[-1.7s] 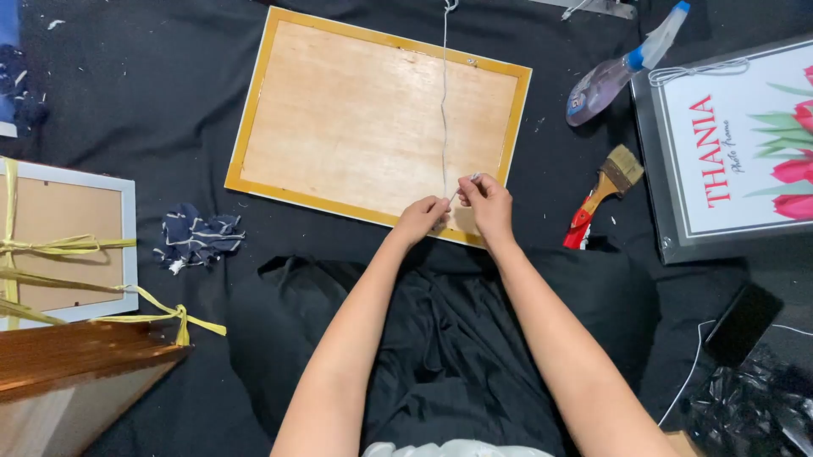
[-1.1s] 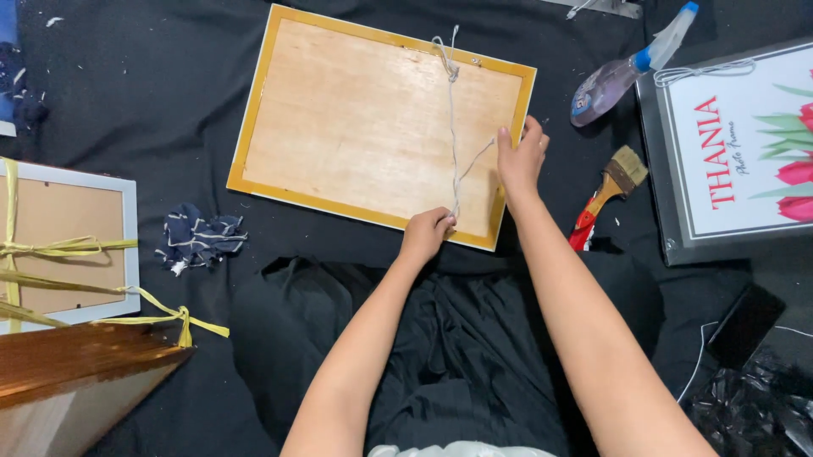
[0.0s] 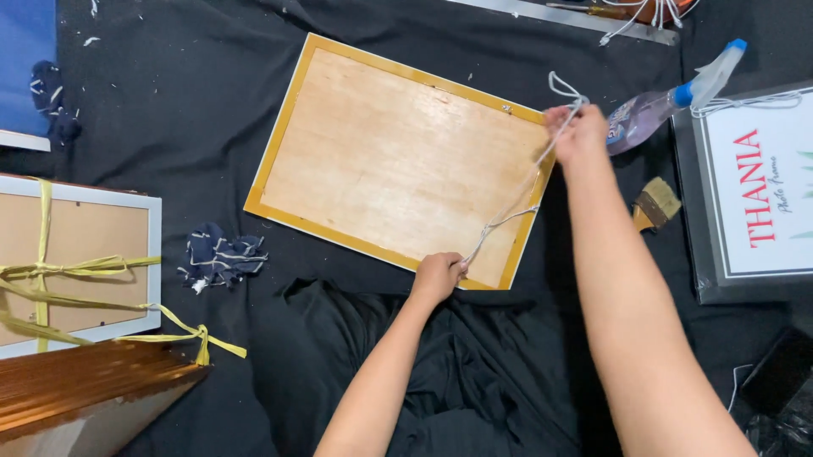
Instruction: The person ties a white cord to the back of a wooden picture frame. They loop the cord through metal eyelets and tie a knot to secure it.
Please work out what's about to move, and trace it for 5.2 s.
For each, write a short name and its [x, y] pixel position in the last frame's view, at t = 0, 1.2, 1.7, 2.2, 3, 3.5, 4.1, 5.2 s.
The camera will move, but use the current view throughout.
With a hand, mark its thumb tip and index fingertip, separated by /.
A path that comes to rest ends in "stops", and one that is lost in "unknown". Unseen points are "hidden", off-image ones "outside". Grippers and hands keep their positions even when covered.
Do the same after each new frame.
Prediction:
white cord: [528, 182] [472, 230] [470, 222] [461, 223] [469, 228] [477, 217] [456, 221] [481, 180]
left hand: [467, 264]/[468, 267] [462, 254]/[456, 242] [458, 257]/[460, 261] [459, 256]/[462, 257] [455, 254]/[459, 257] [456, 252]/[460, 257] stops
right hand: [581, 105]/[570, 106] [458, 244]/[468, 218] [510, 188]/[516, 179] [463, 214]/[461, 212] [490, 195]/[489, 196] [502, 148]/[502, 148] [482, 188]/[486, 190] [454, 248]/[455, 247]

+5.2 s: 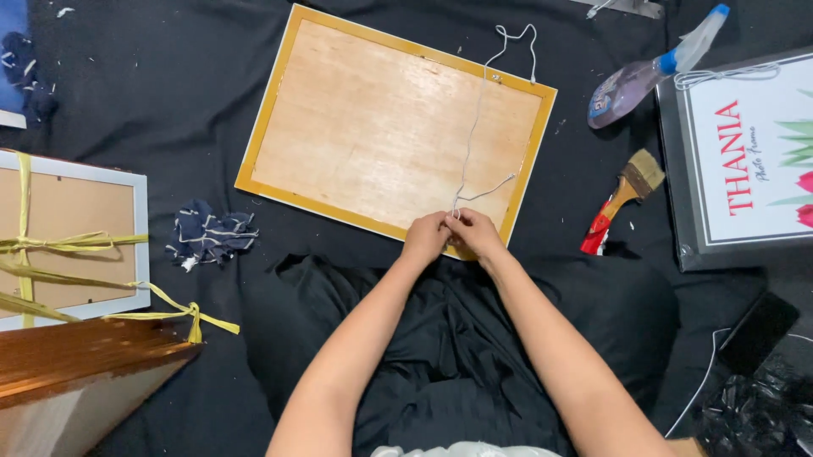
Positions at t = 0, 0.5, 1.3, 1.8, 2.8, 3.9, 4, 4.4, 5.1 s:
white cord: [469, 150] [465, 150] [497, 162] [493, 161] [490, 153] [481, 157] [479, 156] [490, 168] [475, 161]
left hand: [454, 225]/[454, 224] [450, 236]/[447, 226] [456, 225]/[455, 225] [451, 227]/[451, 225] [446, 223]/[444, 224] [452, 221]/[449, 218] [450, 221]/[447, 218] [458, 225]/[456, 215] [440, 205]/[442, 203]
right hand: [443, 218]/[444, 218] [445, 211]/[447, 208] [510, 149]/[512, 145] [451, 224]/[453, 221] [445, 215]/[451, 214] [457, 185]/[462, 183] [453, 186]/[456, 181] [484, 190]/[479, 187] [467, 220]/[465, 215]

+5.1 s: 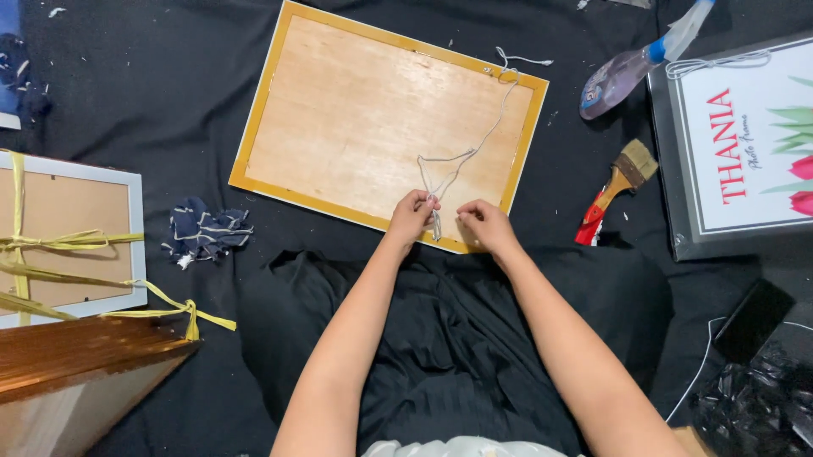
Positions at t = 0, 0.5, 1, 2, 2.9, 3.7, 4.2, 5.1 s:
left hand: [433, 199]/[435, 198] [443, 206]/[448, 204] [448, 212]/[450, 205] [438, 208]/[435, 201] [448, 213]/[446, 209] stops
right hand: [460, 214]/[458, 209] [445, 197]/[449, 198] [441, 187]/[448, 184] [442, 211]/[445, 206] [446, 185]/[452, 189] [481, 133]/[484, 130] [443, 184]/[442, 189] [474, 210]/[473, 208]

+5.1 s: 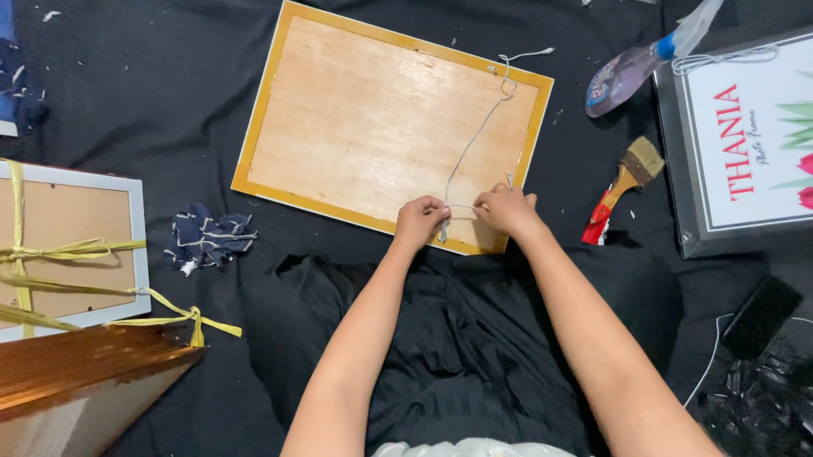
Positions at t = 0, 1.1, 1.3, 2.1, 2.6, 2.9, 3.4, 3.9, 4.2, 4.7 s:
white cord: [464, 154] [457, 156] [457, 155] [456, 142] [441, 141] stops
right hand: [478, 210]/[477, 207] [439, 221]/[441, 217] [438, 221]/[437, 219] [443, 175]/[442, 173] [450, 152]/[451, 151] [450, 204]/[453, 204] [448, 218]/[447, 215] [450, 216]/[438, 216] [429, 235]/[439, 225] [440, 224]/[445, 223]

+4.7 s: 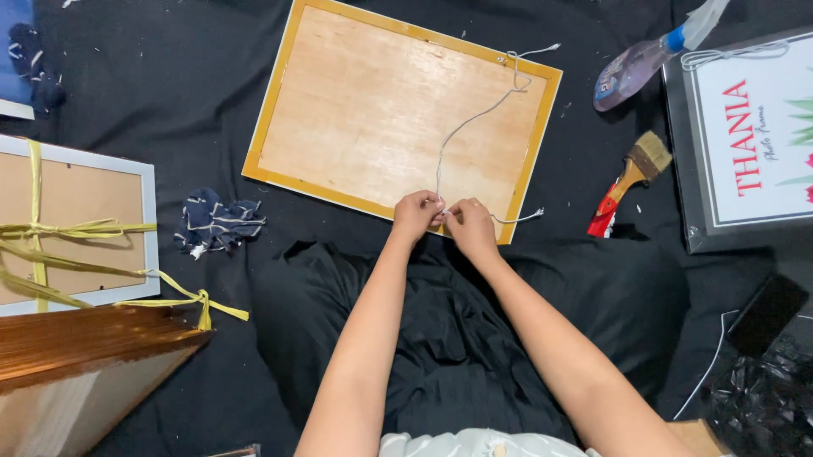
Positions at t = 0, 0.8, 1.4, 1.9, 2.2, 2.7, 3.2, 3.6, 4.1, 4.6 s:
right hand: [446, 216]/[450, 215] [476, 196]/[486, 216] [446, 218]/[445, 207] [444, 204]/[451, 206] [447, 207]/[451, 206] [447, 208]/[444, 208] [429, 224]/[441, 214] [442, 214]/[446, 212] [447, 205]/[447, 214] [502, 192]/[507, 176]

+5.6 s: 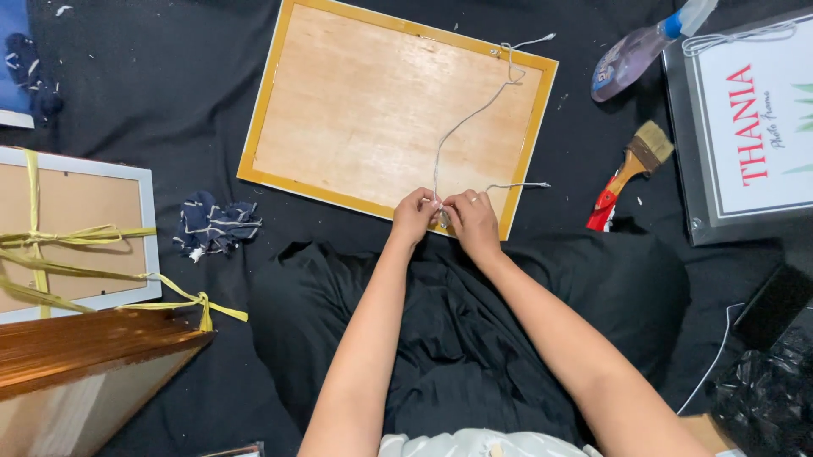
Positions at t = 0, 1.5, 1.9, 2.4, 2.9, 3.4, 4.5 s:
right hand: [444, 207]/[448, 206] [446, 214]/[446, 211] [447, 209]/[448, 207] [290, 254]/[297, 258] [429, 166]/[425, 164] [437, 234]/[445, 204] [445, 215]/[444, 209]

